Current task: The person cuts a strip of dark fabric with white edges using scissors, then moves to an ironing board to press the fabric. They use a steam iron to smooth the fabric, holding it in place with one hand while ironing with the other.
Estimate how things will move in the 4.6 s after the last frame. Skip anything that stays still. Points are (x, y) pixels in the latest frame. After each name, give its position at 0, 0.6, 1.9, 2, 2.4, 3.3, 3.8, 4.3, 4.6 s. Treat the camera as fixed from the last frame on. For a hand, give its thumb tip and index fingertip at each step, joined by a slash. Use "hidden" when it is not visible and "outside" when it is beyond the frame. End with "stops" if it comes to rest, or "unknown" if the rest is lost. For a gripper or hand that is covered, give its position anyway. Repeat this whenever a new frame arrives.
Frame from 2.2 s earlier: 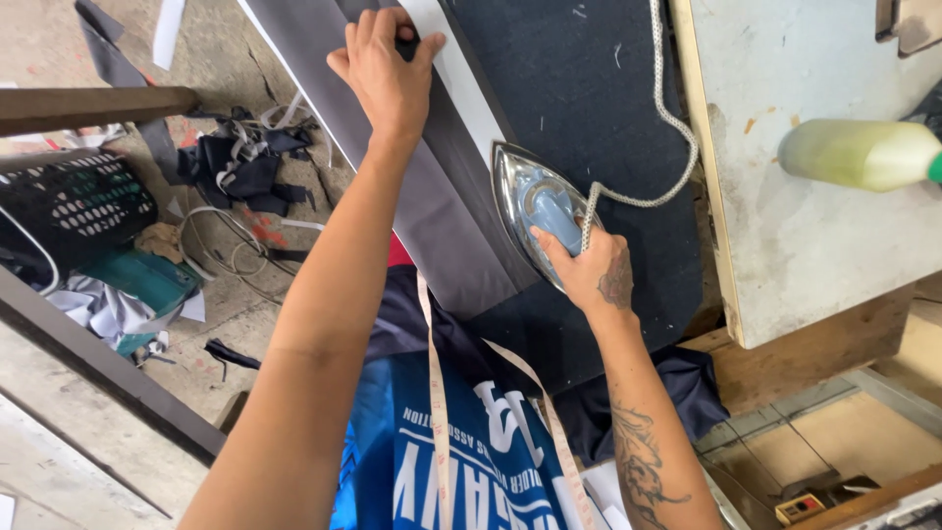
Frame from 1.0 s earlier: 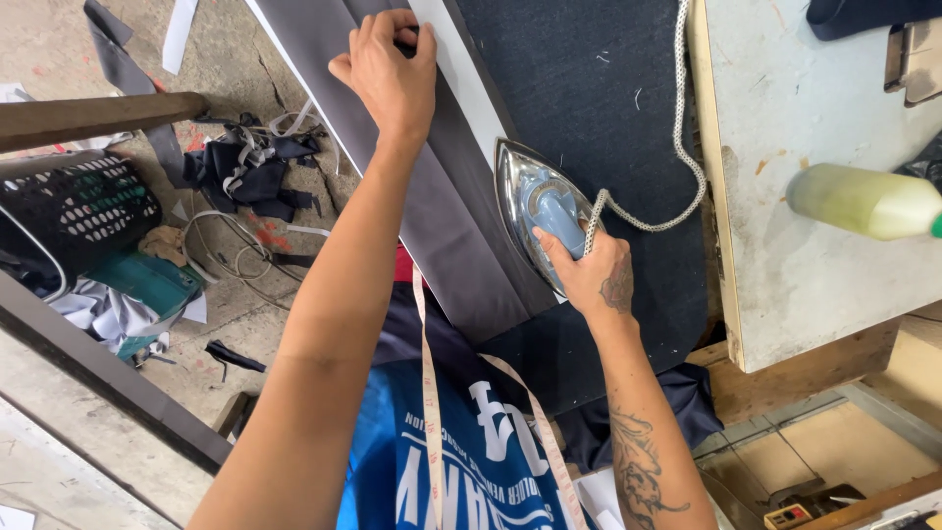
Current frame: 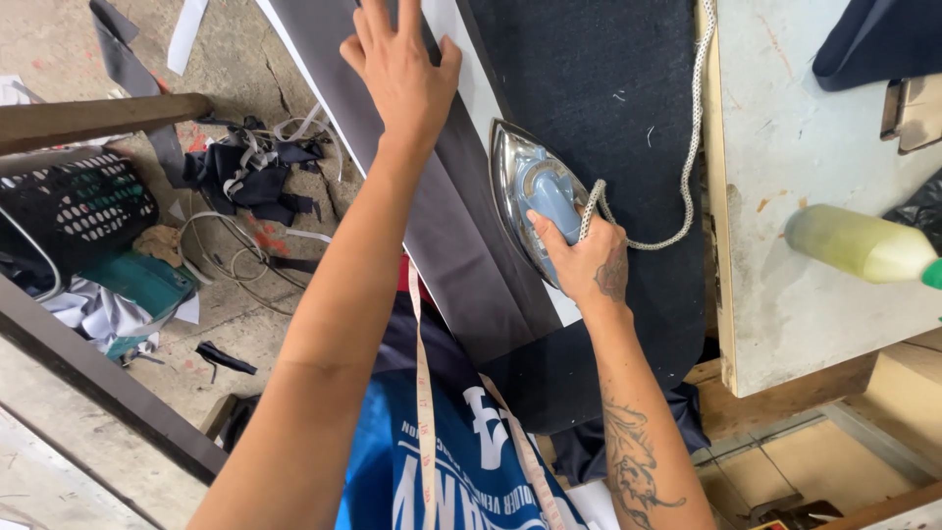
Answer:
blue and chrome steam iron: (540, 196) (527, 163) (506, 104) (505, 96) (503, 78) (475, 17) outside outside outside
left hand: (435, 39)/outside (431, 14)/outside (425, 5)/outside (424, 3)/outside (421, 12)/outside (393, 5)/outside outside outside outside
right hand: (530, 217)/(559, 244) (516, 184)/(545, 214) (494, 121)/(520, 154) (494, 114)/(518, 144) (490, 96)/(524, 119) (456, 31)/(498, 57) outside/(480, 27) outside/(463, 0) outside

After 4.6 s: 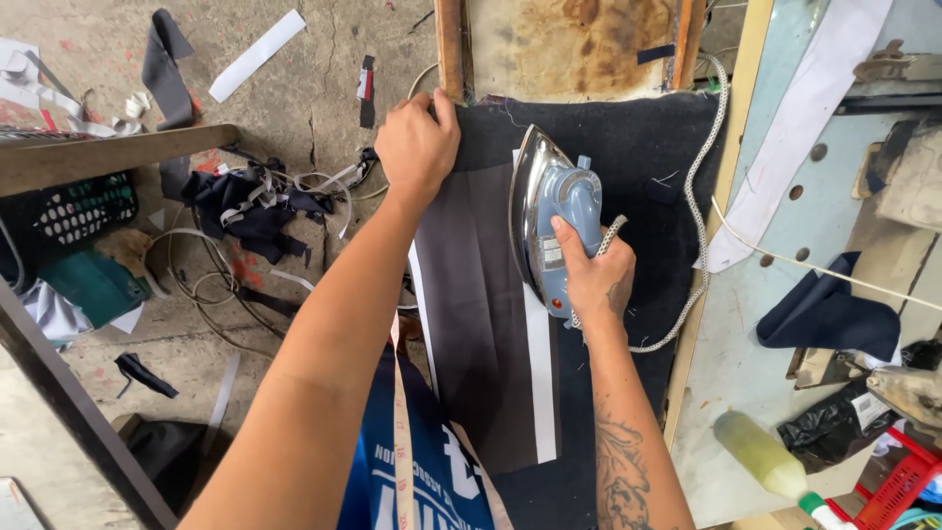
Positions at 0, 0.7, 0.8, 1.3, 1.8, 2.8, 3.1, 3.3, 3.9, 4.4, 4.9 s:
blue and chrome steam iron: (559, 215) (557, 210) (554, 217) (555, 229) (559, 227) (558, 241) (555, 214) (553, 196) (552, 218) (554, 270) (560, 251)
left hand: (438, 91)/(437, 128) (437, 94)/(437, 123) (437, 93)/(437, 123) (437, 94)/(437, 124) (436, 96)/(432, 122) (432, 94)/(433, 120) (433, 95)/(434, 119) (435, 95)/(434, 119) (463, 116)/(445, 99) (483, 190)/(480, 162) (488, 183)/(500, 178)
right hand: (557, 218)/(562, 250) (555, 213)/(563, 248) (555, 223)/(561, 254) (553, 238)/(570, 280) (560, 246)/(568, 276) (565, 270)/(572, 286) (564, 244)/(569, 263) (560, 226)/(568, 246) (562, 248)/(576, 265) (565, 303)/(569, 316) (567, 281)/(572, 293)

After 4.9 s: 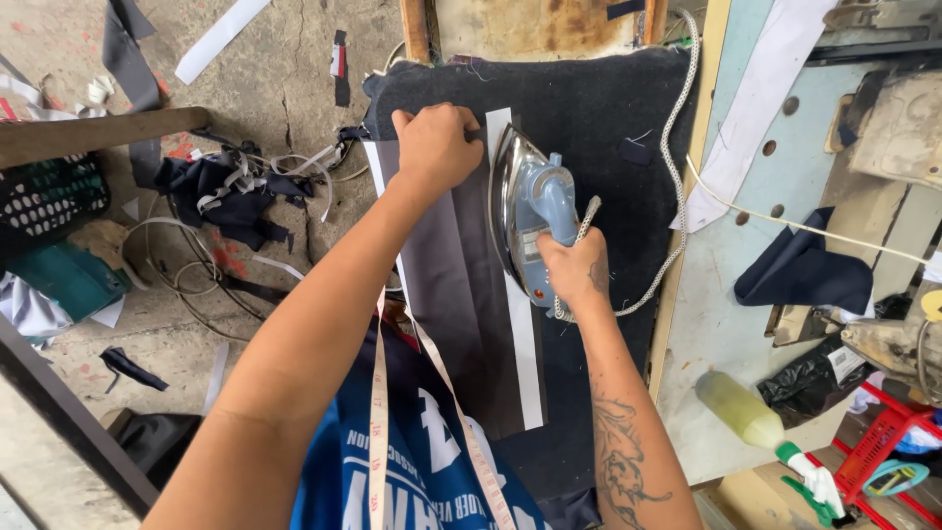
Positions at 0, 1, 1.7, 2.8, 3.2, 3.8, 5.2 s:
blue and chrome steam iron: (534, 213) (549, 366) (543, 299) (541, 318) (540, 293) (537, 233) (528, 156)
left hand: (460, 148)/(472, 142) (493, 160)/(465, 164) (495, 156)/(485, 142) (487, 146)/(490, 136) (476, 133)/(480, 109) (423, 22)/(414, 62) (427, 18)/(414, 55)
right hand: (542, 243)/(548, 256) (545, 392)/(547, 405) (538, 312)/(546, 329) (538, 335)/(545, 354) (537, 306)/(544, 327) (537, 246)/(544, 280) (530, 171)/(539, 210)

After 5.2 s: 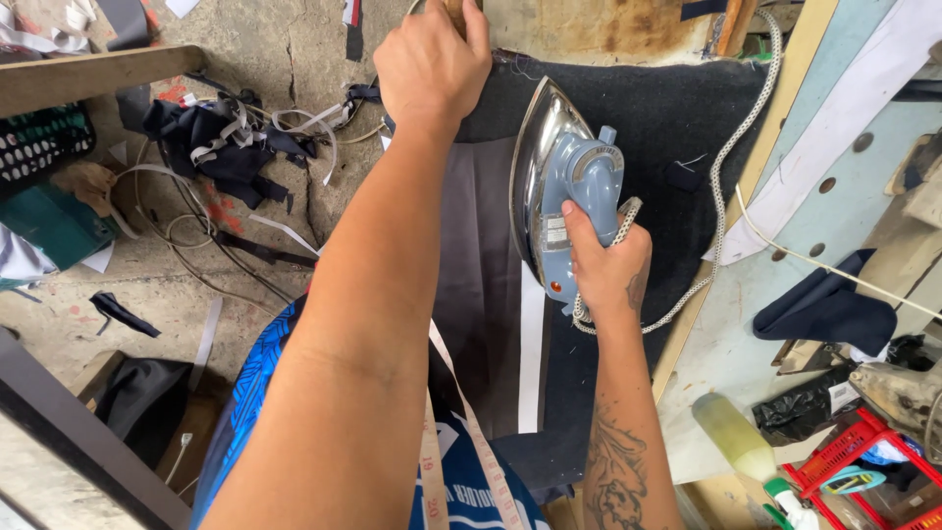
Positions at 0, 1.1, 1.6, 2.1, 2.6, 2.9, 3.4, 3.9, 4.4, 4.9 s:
blue and chrome steam iron: (568, 188) (569, 184) (586, 234) (574, 208) (570, 315) (604, 443) (550, 506) (558, 506) (542, 475) (540, 473)
left hand: (469, 5)/(448, 44) (471, 5)/(447, 46) (470, 6)/(447, 49) (473, 8)/(450, 49) (469, 35)/(467, 9) (532, 306)/(528, 303) (522, 375)/(537, 379) (508, 375)/(529, 374) (495, 170)/(507, 117) (479, 156)/(468, 114)
right hand: (568, 205)/(572, 249) (575, 201)/(573, 243) (611, 254)/(599, 289) (590, 211)/(583, 253) (575, 323)/(577, 358) (601, 453)/(593, 488) (546, 516)/outside (546, 513)/outside (533, 489)/(527, 500) (529, 483)/(549, 517)

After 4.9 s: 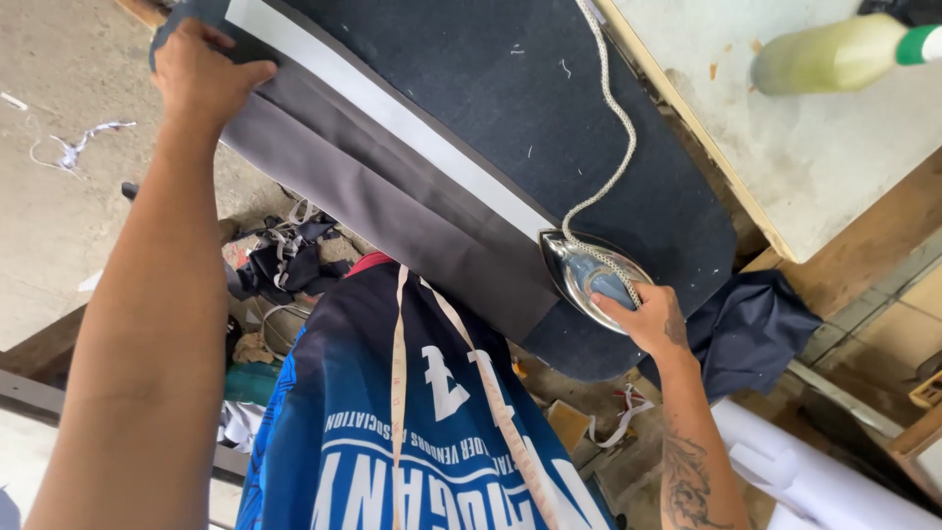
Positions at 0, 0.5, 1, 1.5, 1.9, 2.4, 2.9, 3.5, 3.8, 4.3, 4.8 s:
blue and chrome steam iron: (599, 281) (559, 252) (524, 220) (559, 251) (585, 271) (533, 240) (503, 211) (559, 259) (544, 254) (491, 212) (450, 170)
left hand: (268, 69)/(225, 48) (271, 52)/(245, 58) (265, 51)/(245, 26) (273, 58)/(247, 37) (284, 76)/(247, 49) (276, 76)/(248, 50) (271, 80)/(265, 47) (272, 81)/(259, 41) (281, 68)/(229, 60) (280, 56)/(200, 45) (264, 47)/(241, 2)
right hand: (595, 298)/(644, 315) (556, 269)/(606, 284) (525, 234)/(568, 251) (559, 268)/(589, 287) (594, 287)/(625, 309) (533, 257)/(568, 271) (498, 228)/(524, 233) (557, 279)/(579, 285) (543, 271)/(578, 291) (489, 223)/(527, 245) (442, 173)/(481, 196)

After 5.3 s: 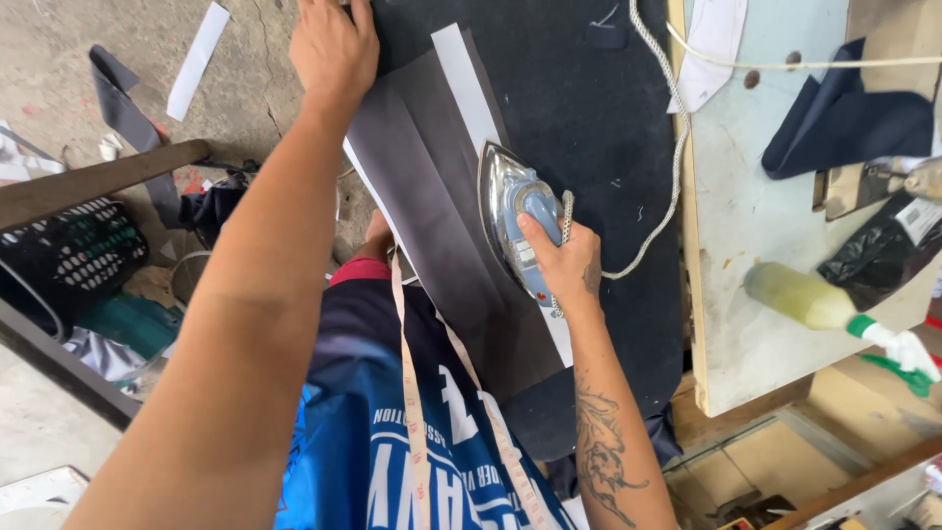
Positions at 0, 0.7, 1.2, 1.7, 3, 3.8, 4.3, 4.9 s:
blue and chrome steam iron: (523, 219) (512, 189) (511, 186) (510, 185) (497, 124) (473, 68) (466, 57) (481, 82)
left hand: outside outside/(343, 4) outside/(343, 21) outside/(345, 24) outside/(346, 8) outside outside outside
right hand: (522, 218)/(537, 257) (521, 204)/(523, 135) (525, 200)/(515, 125) (525, 201)/(523, 128) (508, 135)/(526, 159) (485, 77)/(502, 105) (480, 64)/(490, 93) (496, 93)/(505, 119)

